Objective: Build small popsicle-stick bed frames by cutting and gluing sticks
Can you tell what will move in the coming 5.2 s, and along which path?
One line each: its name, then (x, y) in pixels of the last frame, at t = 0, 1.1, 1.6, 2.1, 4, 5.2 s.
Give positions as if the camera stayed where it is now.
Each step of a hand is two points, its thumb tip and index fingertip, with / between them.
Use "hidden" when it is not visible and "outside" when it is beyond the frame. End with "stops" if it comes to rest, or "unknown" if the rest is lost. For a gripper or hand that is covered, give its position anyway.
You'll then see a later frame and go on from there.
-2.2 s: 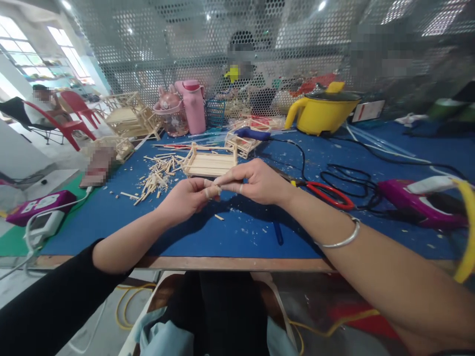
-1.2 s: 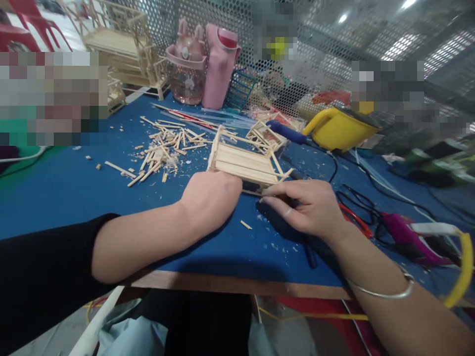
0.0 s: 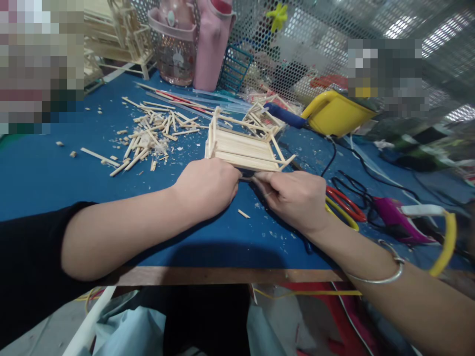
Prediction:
right hand: (255, 181)/(256, 180) (270, 197)/(259, 193) (265, 187)/(254, 177) (264, 186)/(254, 175) (301, 172)/(294, 175) (266, 186)/(253, 175)

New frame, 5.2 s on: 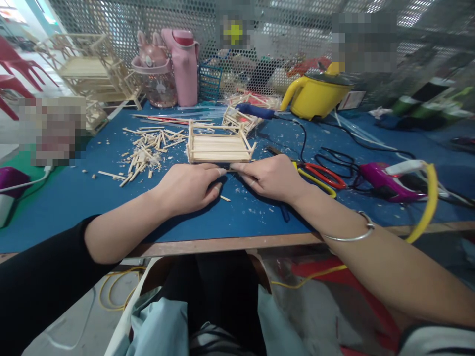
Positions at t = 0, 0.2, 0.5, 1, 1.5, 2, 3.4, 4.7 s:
left hand: (219, 183)/(223, 174) (219, 182)/(223, 173) (219, 182)/(223, 174) (218, 182)/(223, 172) (216, 181)/(221, 174) (218, 182)/(226, 169) (219, 179)/(229, 165) (216, 179)/(227, 165)
right hand: (241, 173)/(232, 167) (241, 173)/(232, 167) (240, 173)/(232, 167) (240, 173)/(231, 166) (246, 170)/(236, 165) (257, 156)/(261, 160) (254, 156)/(252, 165) (240, 178)/(228, 171)

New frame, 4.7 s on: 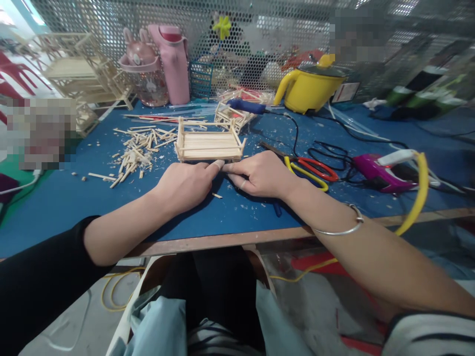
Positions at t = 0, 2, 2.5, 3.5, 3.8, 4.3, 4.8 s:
blue hot glue gun: (246, 106) (274, 53) (262, 182) (256, 177) (256, 178) (258, 179) (304, 102)
left hand: (207, 176)/(219, 162) (205, 172)/(210, 173) (204, 174)/(206, 176) stops
right hand: (231, 174)/(220, 168) (288, 43)/(273, 70) (277, 197)/(263, 174) (264, 190)/(254, 169) (263, 190)/(253, 169) (265, 190)/(255, 170) (307, 121)/(300, 113)

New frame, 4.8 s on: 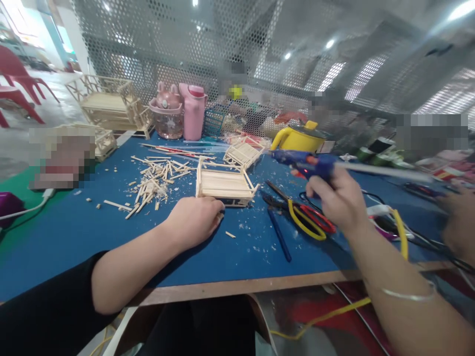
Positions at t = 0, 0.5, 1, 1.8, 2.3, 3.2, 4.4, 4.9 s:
popsicle-stick bed frame: (224, 185) (224, 185) (224, 185) (225, 181) (226, 178) (226, 177) (223, 173) (220, 170)
blue hot glue gun: (304, 163) (247, 147) (255, 150) stops
long thin wooden stick: (229, 206) (230, 205) (230, 205) (229, 199) (226, 194) (224, 193) (220, 189) (214, 186)
left hand: (219, 213)/(218, 214) (221, 213)/(222, 214) (221, 212)/(219, 206) (221, 199)/(219, 190) (205, 178)/(195, 188) (221, 201)/(215, 212) (225, 175)/(226, 178) (221, 174)/(222, 177)
right hand: (308, 178)/(301, 170) (250, 150)/(246, 145) (267, 178)/(254, 170) (255, 178)/(248, 174) (258, 173)/(248, 171) (256, 173)/(248, 171) (254, 172)/(247, 175) (260, 170)/(257, 166)

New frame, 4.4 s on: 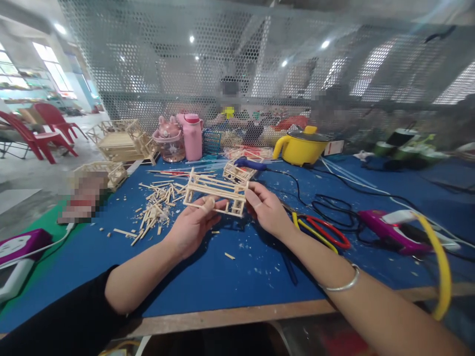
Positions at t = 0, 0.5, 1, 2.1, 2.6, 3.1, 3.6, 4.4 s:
popsicle-stick bed frame: (217, 193) (213, 191) (208, 189) (208, 190) (210, 190) stops
blue hot glue gun: (251, 164) (251, 164) (251, 164) (251, 164) (251, 164) (251, 164) (251, 164) (266, 131)
long thin wooden stick: (214, 210) (207, 207) (202, 205) (203, 207) (205, 208) stops
short wooden stick piece: (215, 232) (215, 232) (214, 232) (224, 203) (239, 186) (249, 199) (242, 239) (242, 239)
right hand: (244, 190)/(241, 193) (249, 188)/(248, 183) (217, 233)/(218, 234) (227, 204)/(227, 206) (241, 185)/(242, 186) (255, 205)/(252, 208) (256, 210)/(249, 207) (267, 138)/(262, 144)

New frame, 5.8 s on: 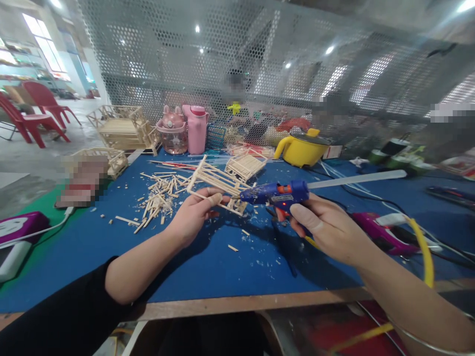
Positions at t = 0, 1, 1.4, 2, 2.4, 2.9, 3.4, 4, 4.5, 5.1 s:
blue hot glue gun: (278, 195) (264, 153) (250, 160) stops
short wooden stick piece: (246, 232) (246, 232) (246, 232) (246, 232) (246, 232) (245, 231) (244, 234) (235, 197) (230, 202) (230, 201)
right hand: (288, 205)/(283, 218) (263, 159)/(264, 150) (261, 161)/(259, 155) (250, 204)/(253, 212) (316, 179)/(313, 166) (249, 228)/(247, 231) (248, 232)/(247, 236) (240, 197)/(237, 200) (238, 200)/(235, 206) (240, 203)/(235, 204)

